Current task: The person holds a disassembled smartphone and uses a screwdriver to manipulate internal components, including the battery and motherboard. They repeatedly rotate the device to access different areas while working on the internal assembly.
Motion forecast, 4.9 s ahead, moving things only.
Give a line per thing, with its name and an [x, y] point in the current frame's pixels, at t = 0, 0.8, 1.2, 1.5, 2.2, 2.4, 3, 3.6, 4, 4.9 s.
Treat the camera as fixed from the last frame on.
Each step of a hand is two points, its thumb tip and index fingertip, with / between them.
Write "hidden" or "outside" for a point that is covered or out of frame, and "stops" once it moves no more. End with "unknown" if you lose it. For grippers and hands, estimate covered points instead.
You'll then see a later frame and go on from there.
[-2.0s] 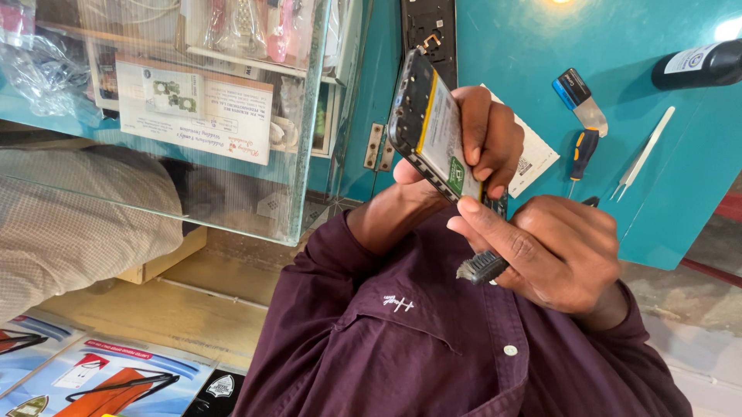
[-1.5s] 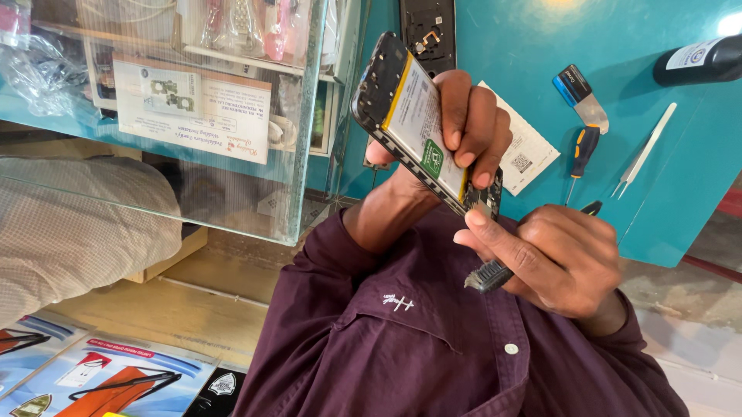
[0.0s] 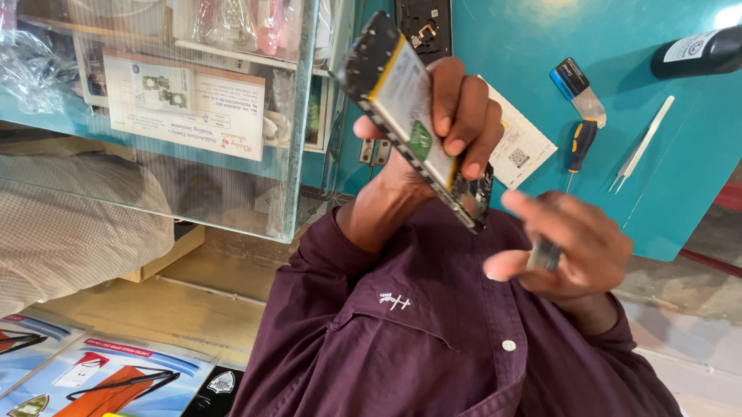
disassembled smartphone: [417, 125] [438, 114] [420, 112] [425, 114] [435, 114] [466, 123] [477, 188] [451, 107] [439, 121] [433, 133]
black and green cleaning brush: [545, 251] [529, 206] [503, 199] [540, 210] [513, 200] [539, 171] [589, 175] [565, 139] [538, 184] [522, 200]
left hand: [353, 138]/[438, 128] [414, 128]/[453, 119] [397, 133]/[439, 121] [394, 122]/[437, 117] [405, 118]/[443, 120] [438, 102]/[468, 128] [478, 138]/[498, 188] [456, 128]/[460, 91] [470, 134]/[464, 103] [466, 139]/[442, 107]
right hand: [489, 264]/[520, 195] [496, 205]/[530, 185] [482, 199]/[502, 187] [515, 204]/[539, 191] [483, 193]/[508, 186] [490, 177]/[522, 135] [530, 146]/[526, 143] [493, 136]/[501, 128] [493, 161]/[494, 152] [477, 168]/[486, 163]

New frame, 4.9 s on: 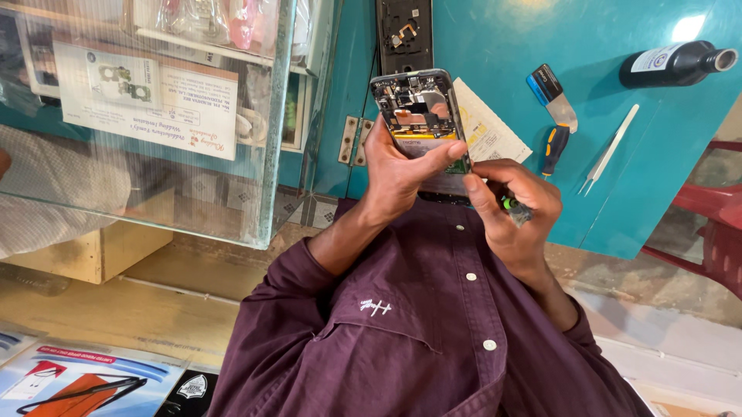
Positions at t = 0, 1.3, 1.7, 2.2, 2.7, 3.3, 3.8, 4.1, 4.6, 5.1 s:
disassembled smartphone: [424, 137] [454, 151] [451, 149] [447, 147] [437, 138] [431, 130] [430, 128] [428, 125] [426, 120] [434, 152]
black and green cleaning brush: [512, 207] [564, 174] [566, 160] [562, 157] [543, 170] [530, 181] [531, 191] [531, 194] [533, 199] [536, 203]
left hand: [458, 144]/[434, 111] [481, 166]/[461, 125] [480, 162]/[462, 117] [477, 160]/[460, 119] [470, 146]/[453, 110] [463, 136]/[447, 104] [462, 131]/[446, 106] [461, 129]/[445, 102] [459, 126]/[437, 94] [457, 162]/[443, 113]
right hand: [468, 174]/[477, 169] [492, 152]/[503, 142] [495, 142]/[496, 135] [488, 140]/[493, 134] [474, 172]/[478, 157] [468, 181]/[474, 160] [471, 198]/[472, 171] [472, 201]/[473, 170] [478, 196]/[473, 170] [535, 228]/[527, 135]

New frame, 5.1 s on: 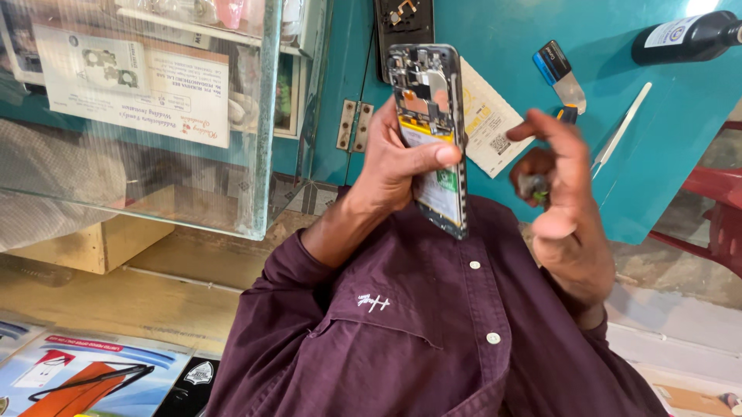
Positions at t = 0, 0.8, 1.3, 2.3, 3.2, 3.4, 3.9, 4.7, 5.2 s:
disassembled smartphone: [431, 139] [468, 179] [477, 184] [462, 166] [458, 163] [460, 163] [488, 156] [455, 167] [451, 176]
black and green cleaning brush: [538, 191] [586, 152] [604, 144] [593, 153] [546, 166] [556, 148] [566, 160] [539, 100] [534, 106]
left hand: [455, 149]/[441, 98] [479, 210]/[485, 156] [484, 227]/[490, 153] [454, 141]/[473, 134] [456, 132]/[470, 127] [460, 135]/[472, 128] [505, 162]/[472, 151] [435, 127]/[482, 167] [426, 142]/[476, 174]
right hand: [536, 218]/[529, 119] [515, 186]/[526, 166] [553, 163]/[538, 160] [559, 162]/[584, 138] [527, 149]/[529, 150] [523, 156]/[527, 148] [510, 165]/[521, 135] [485, 112]/[481, 96] [473, 128]/[468, 110]

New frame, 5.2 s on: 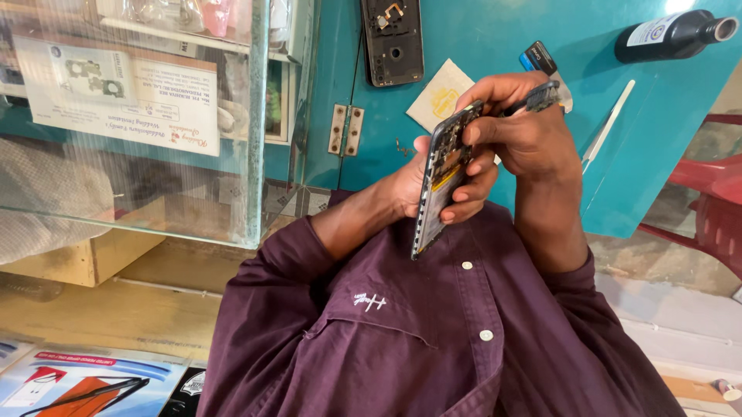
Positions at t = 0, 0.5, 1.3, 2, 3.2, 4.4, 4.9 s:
disassembled smartphone: [443, 176] [446, 187] [441, 184] [423, 176] [418, 170] [407, 180] [415, 182]
black and green cleaning brush: [524, 104] [522, 117] [507, 104] [493, 205] [488, 214] [518, 233] [489, 230]
left hand: [417, 142]/[468, 173] [424, 160]/[473, 167] [428, 136]/[458, 172] [403, 189]/[427, 156] [410, 193]/[414, 155] [390, 208]/[400, 167] [409, 220]/[423, 174]
right hand: [464, 127]/[459, 109] [462, 146]/[455, 125] [454, 129]/[442, 110] [479, 206]/[486, 171] [477, 209]/[485, 199] [491, 239]/[496, 231] [468, 236]/[488, 219]

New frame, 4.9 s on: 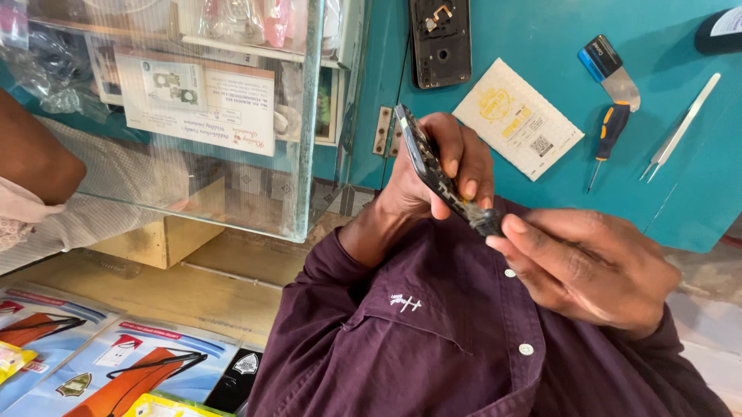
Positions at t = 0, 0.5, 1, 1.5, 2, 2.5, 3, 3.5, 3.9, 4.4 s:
disassembled smartphone: [441, 180] [429, 173] [436, 170] [442, 177] [475, 186] [478, 187] [478, 188] [478, 188] [479, 178] [474, 166]
black and green cleaning brush: [516, 229] [508, 224] [509, 225] [569, 247] [546, 250] [533, 248] [526, 247] [524, 240] [520, 224] [513, 219]
left hand: [433, 217]/[449, 172] [426, 209]/[439, 164] [424, 200]/[439, 157] [415, 176]/[441, 148] [448, 178]/[480, 163] [448, 184]/[480, 172] [449, 193]/[481, 175] [450, 199]/[483, 173] [458, 202]/[471, 184] [470, 208]/[472, 169]
right hand: [495, 235]/[513, 218] [499, 238]/[506, 225] [495, 224]/[509, 216] [567, 228]/[586, 214] [543, 240]/[568, 223] [532, 242]/[555, 226] [524, 243]/[545, 230] [521, 234]/[539, 226] [524, 222]/[540, 208] [517, 220]/[534, 204]

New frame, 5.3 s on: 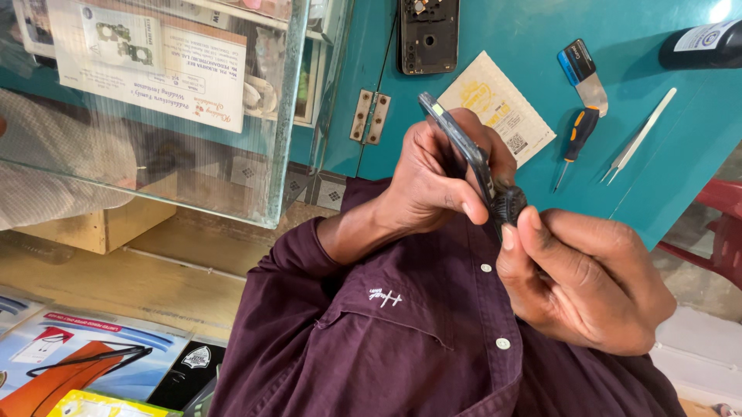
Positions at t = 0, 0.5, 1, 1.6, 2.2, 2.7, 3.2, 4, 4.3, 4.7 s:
disassembled smartphone: [471, 162] [468, 162] [474, 159] [469, 159] [483, 162] [478, 155] [474, 155] [515, 125] [514, 105] [506, 159]
black and green cleaning brush: [508, 220] [506, 226] [511, 215] [509, 215] [524, 216] [516, 214] [509, 207] [547, 223] [488, 218] [646, 218]
left hand: [477, 220]/[472, 166] [472, 215]/[470, 173] [483, 219]/[473, 173] [476, 212]/[471, 166] [493, 208]/[484, 170] [486, 195]/[468, 178] [482, 190]/[473, 166] [497, 155]/[492, 60] [506, 154]/[509, 106] [503, 147]/[530, 119]
right hand: [509, 225]/[527, 210] [517, 225]/[536, 213] [527, 204]/[537, 186] [518, 211]/[537, 197] [536, 183]/[554, 166] [525, 205]/[546, 191] [528, 195]/[541, 194] [522, 173]/[546, 175] [494, 189]/[506, 174] [603, 221]/[607, 150]

